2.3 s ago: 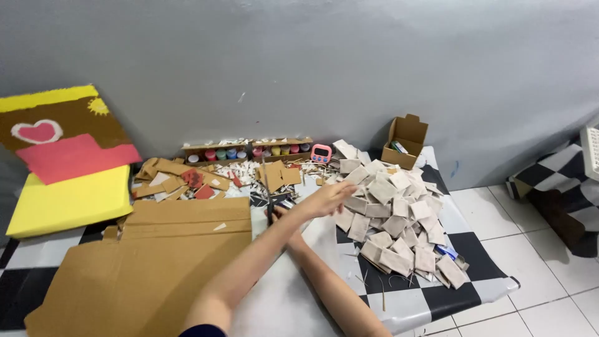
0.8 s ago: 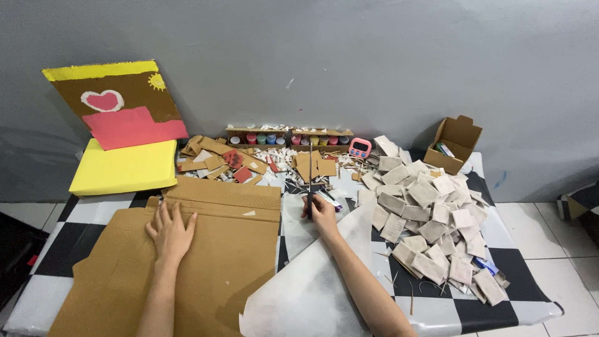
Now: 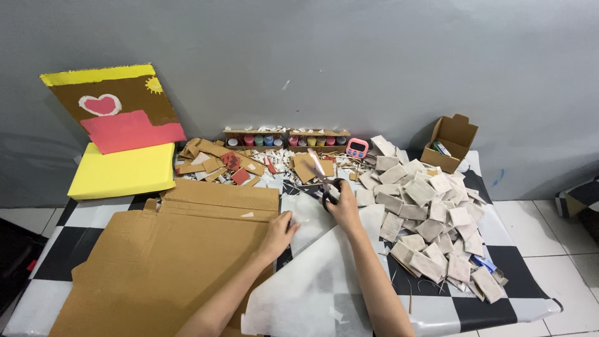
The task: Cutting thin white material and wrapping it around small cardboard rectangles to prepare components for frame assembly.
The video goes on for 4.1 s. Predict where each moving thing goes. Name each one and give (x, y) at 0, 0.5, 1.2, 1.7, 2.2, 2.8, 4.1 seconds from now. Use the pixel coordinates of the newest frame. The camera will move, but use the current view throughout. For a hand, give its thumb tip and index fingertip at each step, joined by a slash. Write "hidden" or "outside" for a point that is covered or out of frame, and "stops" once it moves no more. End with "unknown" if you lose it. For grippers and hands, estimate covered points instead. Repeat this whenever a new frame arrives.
black-handled scissors: (324, 181) (333, 181) (355, 176) (342, 189) (326, 181) (320, 211) (331, 188)
large thin white sheet: (316, 276) (297, 256) (295, 255) (295, 254) (296, 251) (294, 254) (293, 249)
left hand: (299, 226)/(294, 224) (254, 205)/(249, 190) (256, 196)/(252, 180) (262, 203)/(256, 185) (255, 201)/(247, 182) (255, 199)/(244, 179) (260, 199)/(252, 180)
right hand: (320, 201)/(334, 184) (340, 199)/(348, 188) (344, 188)/(354, 184) (323, 196)/(334, 185) (318, 197)/(329, 191) (329, 230)/(335, 211) (345, 203)/(342, 188)

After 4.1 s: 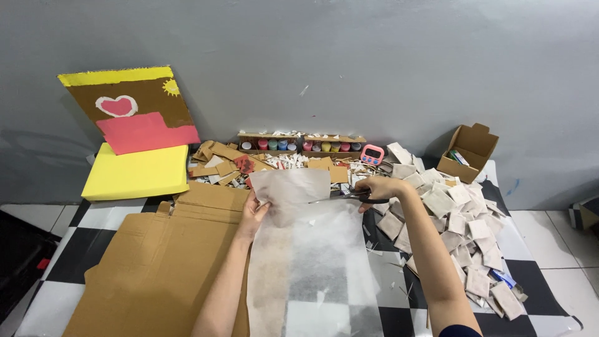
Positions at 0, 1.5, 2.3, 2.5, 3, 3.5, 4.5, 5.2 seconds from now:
black-handled scissors: (346, 197) (335, 203) (344, 207) (347, 214) (331, 228) (327, 234) (306, 228) (306, 230)
large thin white sheet: (309, 260) (309, 260) (309, 260) (309, 260) (311, 261) (308, 266) (303, 274) (304, 274)
left hand: (273, 206)/(265, 186) (280, 208)/(266, 188) (276, 205)/(265, 192) (279, 203)/(269, 191) (278, 204)/(272, 192) (284, 198)/(279, 197) (291, 198)/(283, 200) (293, 201)/(286, 200)
right hand: (361, 213)/(357, 197) (347, 218)/(352, 205) (349, 224)/(355, 213) (353, 232)/(357, 223) (329, 239)/(338, 250) (324, 246)/(332, 257) (297, 238)/(304, 247) (296, 243)/(304, 250)

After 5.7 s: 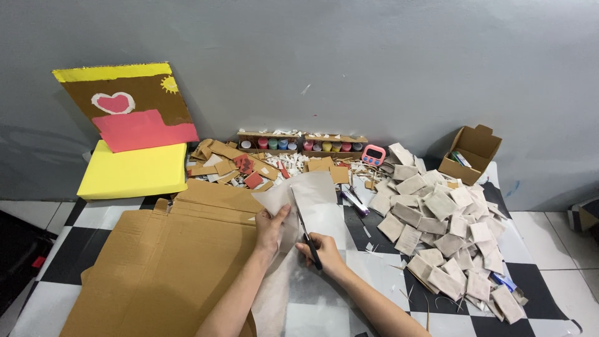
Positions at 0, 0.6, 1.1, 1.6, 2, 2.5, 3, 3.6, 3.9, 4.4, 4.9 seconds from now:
black-handled scissors: (306, 233) (307, 234) (311, 225) (313, 224) (315, 226) (317, 246) (341, 211) (352, 190) (357, 189) (380, 192) (367, 193)
large thin white sheet: (304, 279) (304, 280) (305, 279) (306, 278) (299, 268) (320, 271) stops
small thin white piece: hidden hidden (303, 183) (303, 183) (303, 183) (307, 194) (321, 177) (327, 193) (333, 199) (334, 177) (331, 178)
left hand: (294, 201)/(288, 201) (296, 204)/(289, 204) (300, 208)/(294, 208) (300, 212)/(293, 211) (241, 199)/(217, 181) (289, 184)/(290, 169) (309, 179)/(305, 171) (310, 198)/(295, 168) (309, 198)/(309, 192) (310, 191)/(313, 178) (326, 194)/(320, 179)
right hand: (295, 245)/(305, 252) (296, 248)/(306, 252) (301, 241)/(309, 242) (302, 239)/(312, 246) (304, 241)/(312, 247) (306, 260)/(320, 268) (322, 219)/(326, 216) (328, 200)/(339, 193) (336, 200)/(344, 191) (350, 192)/(363, 191) (345, 195)/(351, 192)

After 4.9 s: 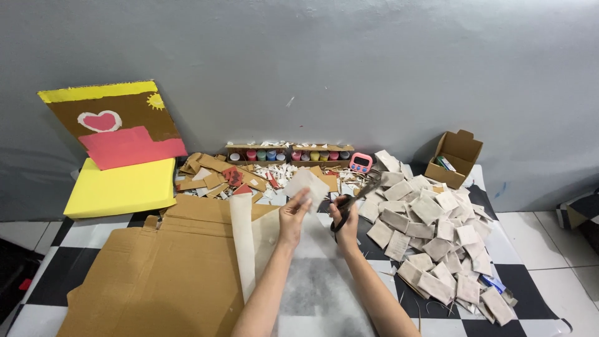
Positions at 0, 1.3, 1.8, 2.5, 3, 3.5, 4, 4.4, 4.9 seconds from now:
black-handled scissors: (354, 200) (305, 218) (306, 219) (303, 217) (312, 205) (303, 222) (298, 222) (303, 224) (303, 224)
small thin white piece: (307, 188) (274, 183) (274, 182) (273, 181) (262, 181) (267, 180) (267, 185) (273, 194) (271, 195)
left hand: (313, 203)/(307, 189) (297, 199)/(278, 184) (298, 198)/(279, 183) (295, 199)/(277, 186) (283, 192)/(271, 181) (288, 194)/(261, 174) (269, 191)/(263, 178) (277, 197)/(267, 183) (282, 196)/(272, 184)
right hand: (331, 203)/(338, 200) (294, 232)/(297, 229) (294, 231)/(297, 231) (293, 231)/(296, 236) (303, 221)/(314, 224) (307, 230)/(309, 217) (310, 222)/(309, 218) (312, 197)/(322, 190) (323, 182)/(325, 173)

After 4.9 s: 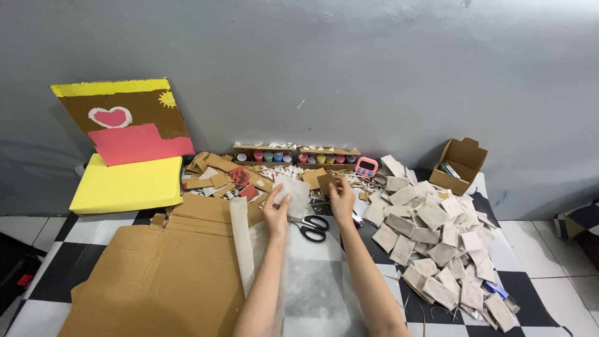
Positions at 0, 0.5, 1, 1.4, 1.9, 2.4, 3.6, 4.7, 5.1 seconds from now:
small thin white piece: (292, 194) (311, 192) (317, 198) (317, 200) (317, 198) (320, 197) (308, 195) (303, 194) (302, 193)
small cardboard rectangle: (327, 183) (330, 193) (321, 197) (319, 199) (319, 198) (322, 197) (311, 199) (304, 198) (304, 197)
purple and silver stapler: (357, 219) (357, 219) (357, 219) (357, 219) (357, 219) (357, 219) (357, 219) (357, 219) (349, 205)
left hand: (290, 197)/(281, 185) (298, 198)/(301, 186) (312, 200)/(299, 188) (313, 202)/(305, 194) (309, 201)/(306, 196) (317, 202)/(313, 197) (302, 198)/(303, 196) (311, 208)/(299, 195) (310, 207)/(299, 194)
right hand: (331, 184)/(333, 176) (336, 193)/(341, 184) (324, 198)/(348, 182) (321, 198)/(323, 203) (319, 198)/(321, 198) (325, 196)/(329, 196) (318, 203)/(319, 197) (308, 213)/(312, 199) (336, 210)/(348, 198)

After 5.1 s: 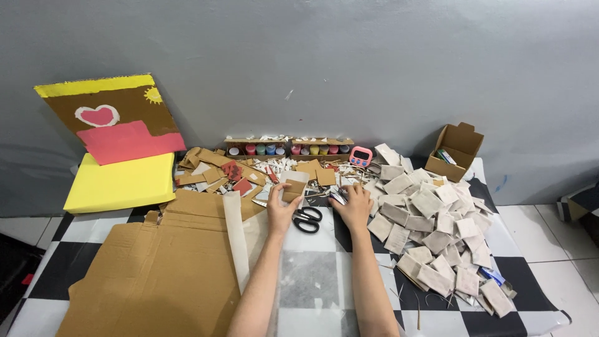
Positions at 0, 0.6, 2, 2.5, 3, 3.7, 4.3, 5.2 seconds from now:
small thin white piece: (294, 185) (304, 187) (311, 192) (313, 194) (301, 188) stops
small cardboard rectangle: (294, 190) (303, 192) (308, 197) (311, 199) (302, 193) stops
purple and silver stapler: (339, 197) (320, 198) (320, 204) (322, 203) (321, 195) (323, 193) (318, 192) (321, 196)
left hand: (303, 199)/(291, 187) (312, 204)/(301, 189) (314, 208)/(307, 194) (303, 199)/(308, 195) (299, 197)/(298, 193) (297, 195)/(289, 190) (300, 197)/(286, 187) (288, 194)/(289, 190)
right hand: (330, 201)/(341, 189) (319, 206)/(318, 193) (314, 211)/(315, 205) (313, 208)/(316, 206) (314, 199)/(317, 189) (321, 195)/(321, 179) (305, 204)/(305, 193) (307, 198)/(310, 196)

